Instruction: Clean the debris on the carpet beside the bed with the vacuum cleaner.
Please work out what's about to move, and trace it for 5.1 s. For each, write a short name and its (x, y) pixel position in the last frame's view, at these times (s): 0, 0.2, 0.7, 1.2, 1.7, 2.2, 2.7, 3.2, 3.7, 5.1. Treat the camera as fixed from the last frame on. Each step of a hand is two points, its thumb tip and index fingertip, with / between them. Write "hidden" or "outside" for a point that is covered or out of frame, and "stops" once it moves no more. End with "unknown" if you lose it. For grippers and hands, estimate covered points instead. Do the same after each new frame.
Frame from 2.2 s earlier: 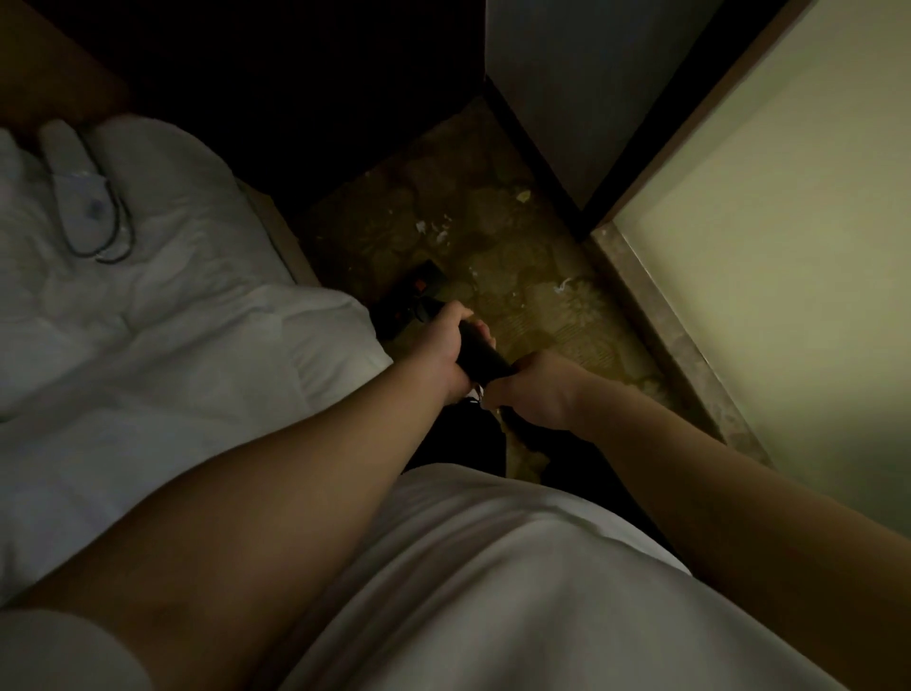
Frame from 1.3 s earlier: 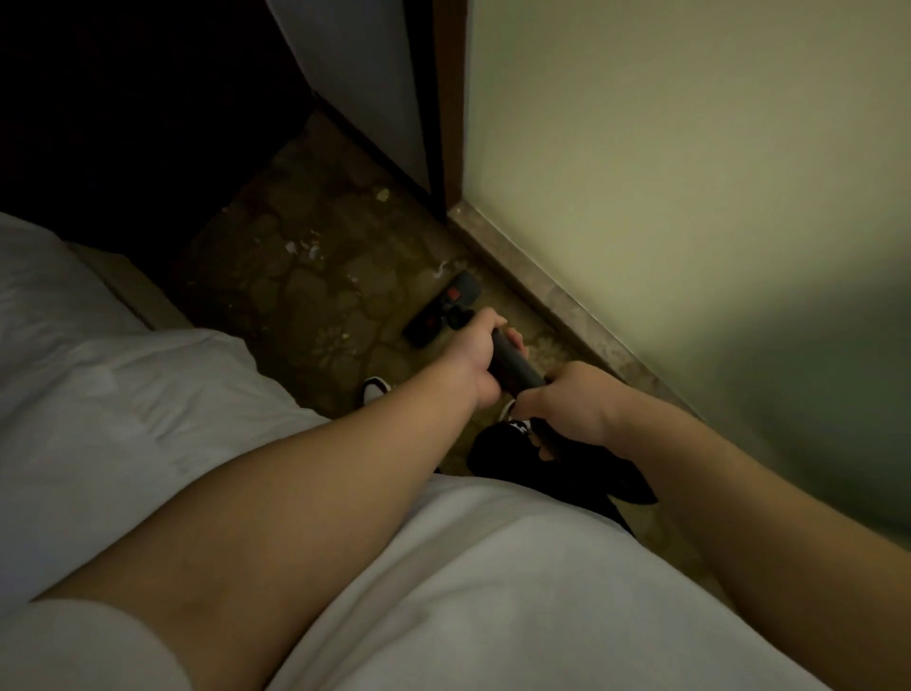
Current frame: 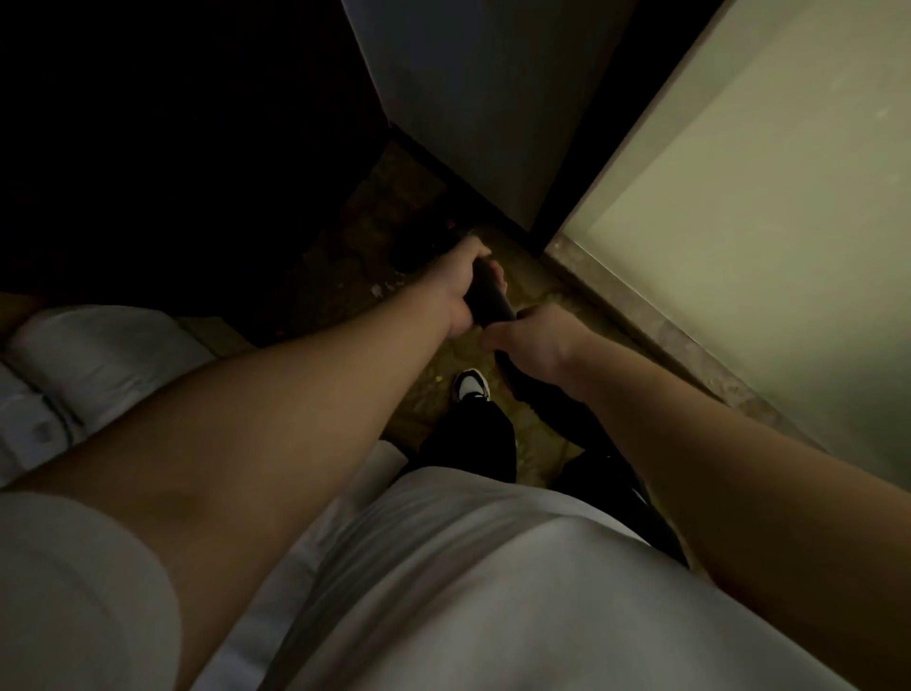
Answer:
vacuum cleaner with black wand: (485, 296) (475, 290) (469, 320) (416, 342) (496, 391) (698, 490) (757, 597) outside outside outside
left hand: (491, 257)/(491, 270) (482, 253)/(481, 267) (479, 282)/(475, 292) (413, 306)/(412, 317) (490, 351)/(495, 366) (673, 444)/(679, 458) (735, 547)/(743, 562) (726, 663)/(731, 688) outside (823, 668)/(823, 685)
right hand: (478, 339)/(497, 358) (470, 331)/(488, 350) (473, 372)/(483, 386) (425, 387)/(437, 411) (518, 442)/(528, 458) (743, 558)/(748, 561) (802, 670)/(799, 665) outside outside outside

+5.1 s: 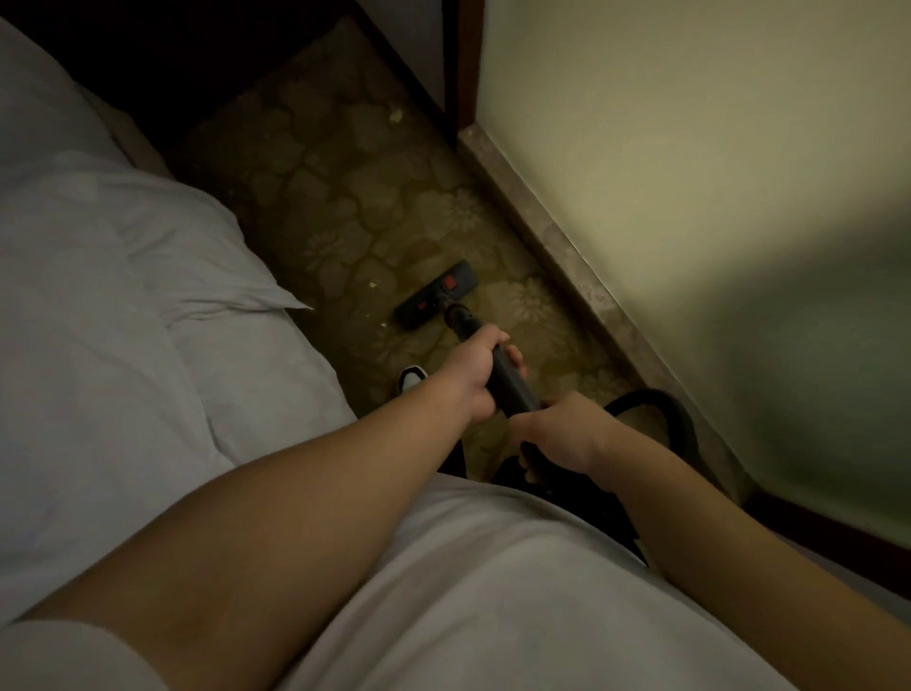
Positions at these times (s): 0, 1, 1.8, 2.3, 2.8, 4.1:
vacuum cleaner with black wand: (505, 380) (452, 391) (637, 437) (434, 349) (359, 279) outside
left hand: (511, 341)/(505, 349) (458, 350)/(452, 360) (641, 395)/(635, 400) (438, 314)/(431, 324) (367, 251)/(359, 257) outside
right hand: (505, 436)/(516, 446) (464, 444)/(476, 457) (651, 501)/(655, 509) (448, 395)/(462, 402) (371, 321)/(382, 331) (429, 4)/(443, 26)

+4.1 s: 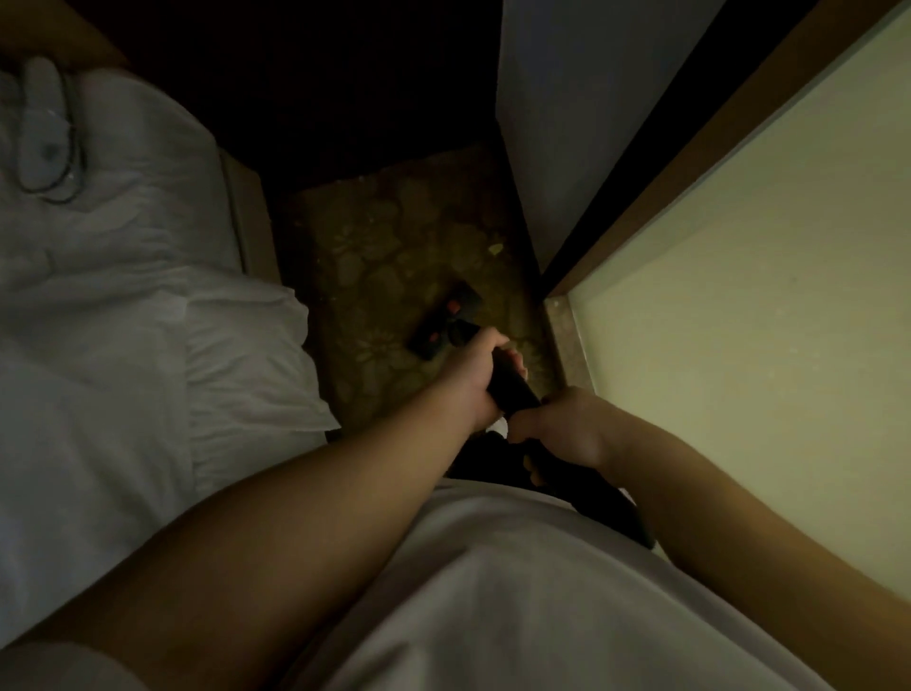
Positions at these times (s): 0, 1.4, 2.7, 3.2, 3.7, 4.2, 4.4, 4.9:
vacuum cleaner with black wand: (505, 382) (303, 159) (267, 189) (235, 202) (296, 265) (440, 348) (475, 356) (485, 308)
left hand: (510, 344)/(511, 356) (326, 134)/(317, 140) (286, 168)/(281, 173) (244, 178)/(240, 185) (303, 237)/(297, 245) (439, 317)/(441, 327) (480, 327)/(479, 336) (502, 280)/(496, 291)
right hand: (510, 442)/(518, 456) (295, 205)/(295, 213) (254, 226)/(258, 230) (217, 230)/(228, 248) (288, 295)/(302, 309) (438, 387)/(450, 399) (474, 395)/(487, 408) (471, 346)/(474, 374)

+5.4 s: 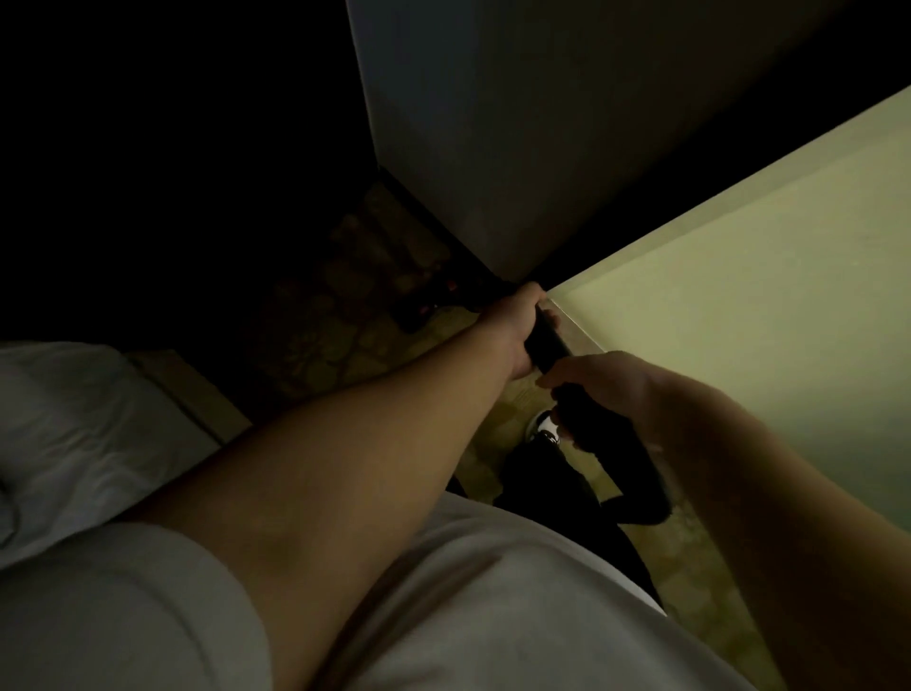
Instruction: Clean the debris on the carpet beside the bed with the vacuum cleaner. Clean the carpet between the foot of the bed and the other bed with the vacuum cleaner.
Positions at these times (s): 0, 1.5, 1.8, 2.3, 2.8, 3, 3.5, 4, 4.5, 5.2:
vacuum cleaner with black wand: (545, 343) (395, 396) (547, 515) (716, 689) outside outside outside outside outside outside
left hand: (545, 303)/(544, 317) (397, 355)/(394, 371) (552, 475)/(547, 485) (731, 651)/(722, 648) outside outside outside outside outside outside
right hand: (540, 384)/(553, 400) (395, 445)/(405, 461) (548, 586)/(551, 593) outside outside outside outside outside outside outside

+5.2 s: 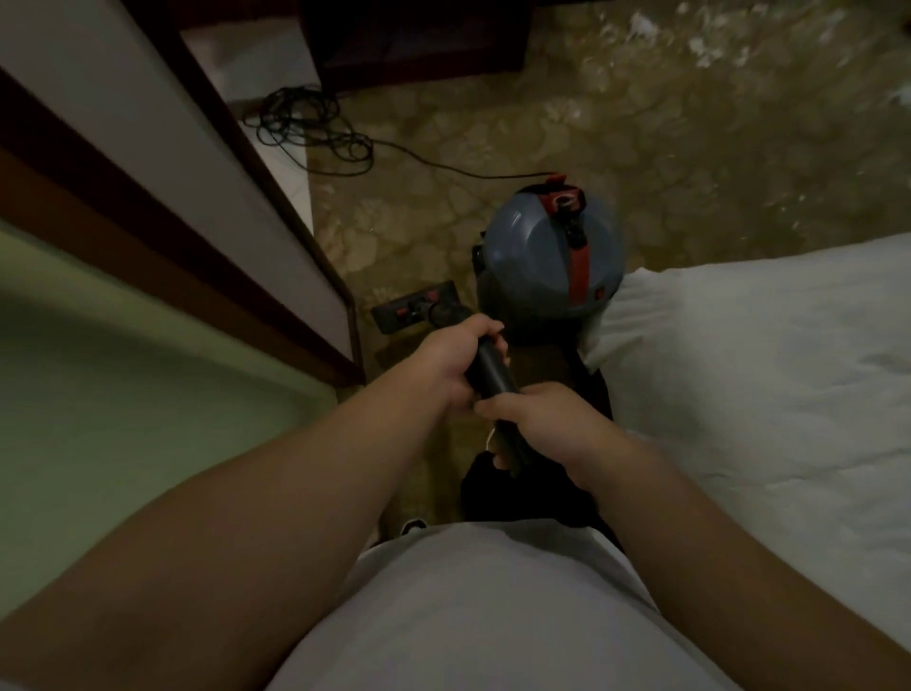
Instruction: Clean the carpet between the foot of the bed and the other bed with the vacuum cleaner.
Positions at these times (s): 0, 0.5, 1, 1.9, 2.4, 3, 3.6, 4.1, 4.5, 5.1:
vacuum cleaner with black wand: (488, 370) (465, 193) (389, 102) outside outside outside outside outside outside outside
left hand: (501, 333)/(503, 335) (471, 171)/(472, 172) (397, 99)/(394, 95) outside outside outside outside outside outside outside
right hand: (474, 406)/(482, 412) (459, 209)/(467, 231) (380, 109)/(390, 121) outside/(472, 14) outside outside outside outside outside outside

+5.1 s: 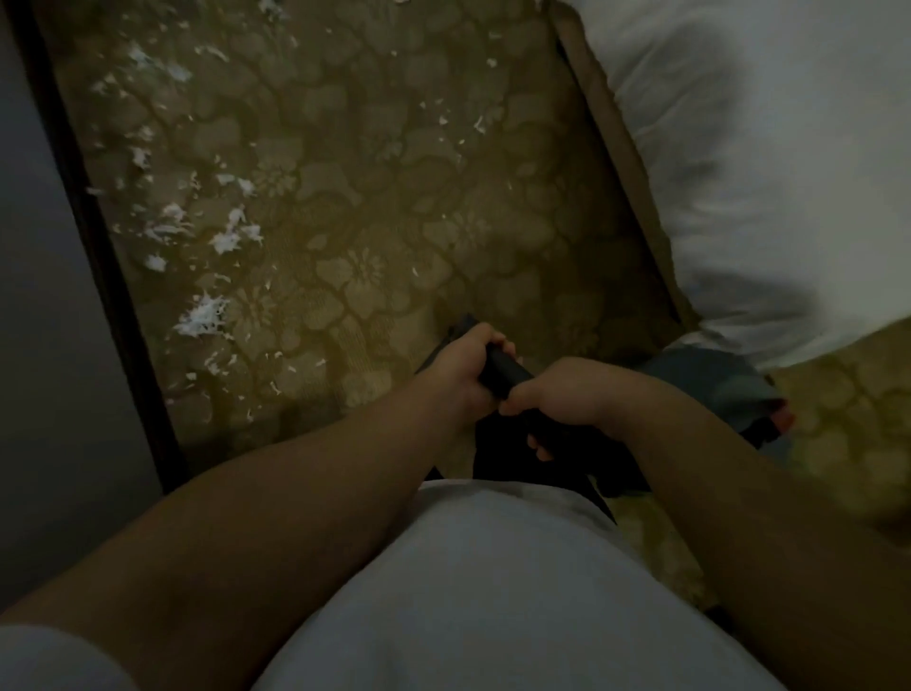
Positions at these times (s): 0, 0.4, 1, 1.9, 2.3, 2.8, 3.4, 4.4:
vacuum cleaner with black wand: (501, 372) (465, 323) (215, 376) (97, 373) (209, 274) (287, 179) (102, 156) (67, 125)
left hand: (505, 344)/(506, 347) (455, 296)/(455, 299) (212, 352)/(202, 356) (100, 351)/(84, 356) (209, 257)/(199, 257) (288, 163)/(286, 162) (112, 137)/(100, 134) (86, 108)/(70, 102)
right hand: (503, 409)/(521, 419) (487, 356)/(500, 364) (235, 406)/(251, 403) (105, 396)/(143, 390) (222, 290)/(245, 287) (295, 193)/(322, 205) (95, 174)/(128, 187) (58, 145)/(88, 160)

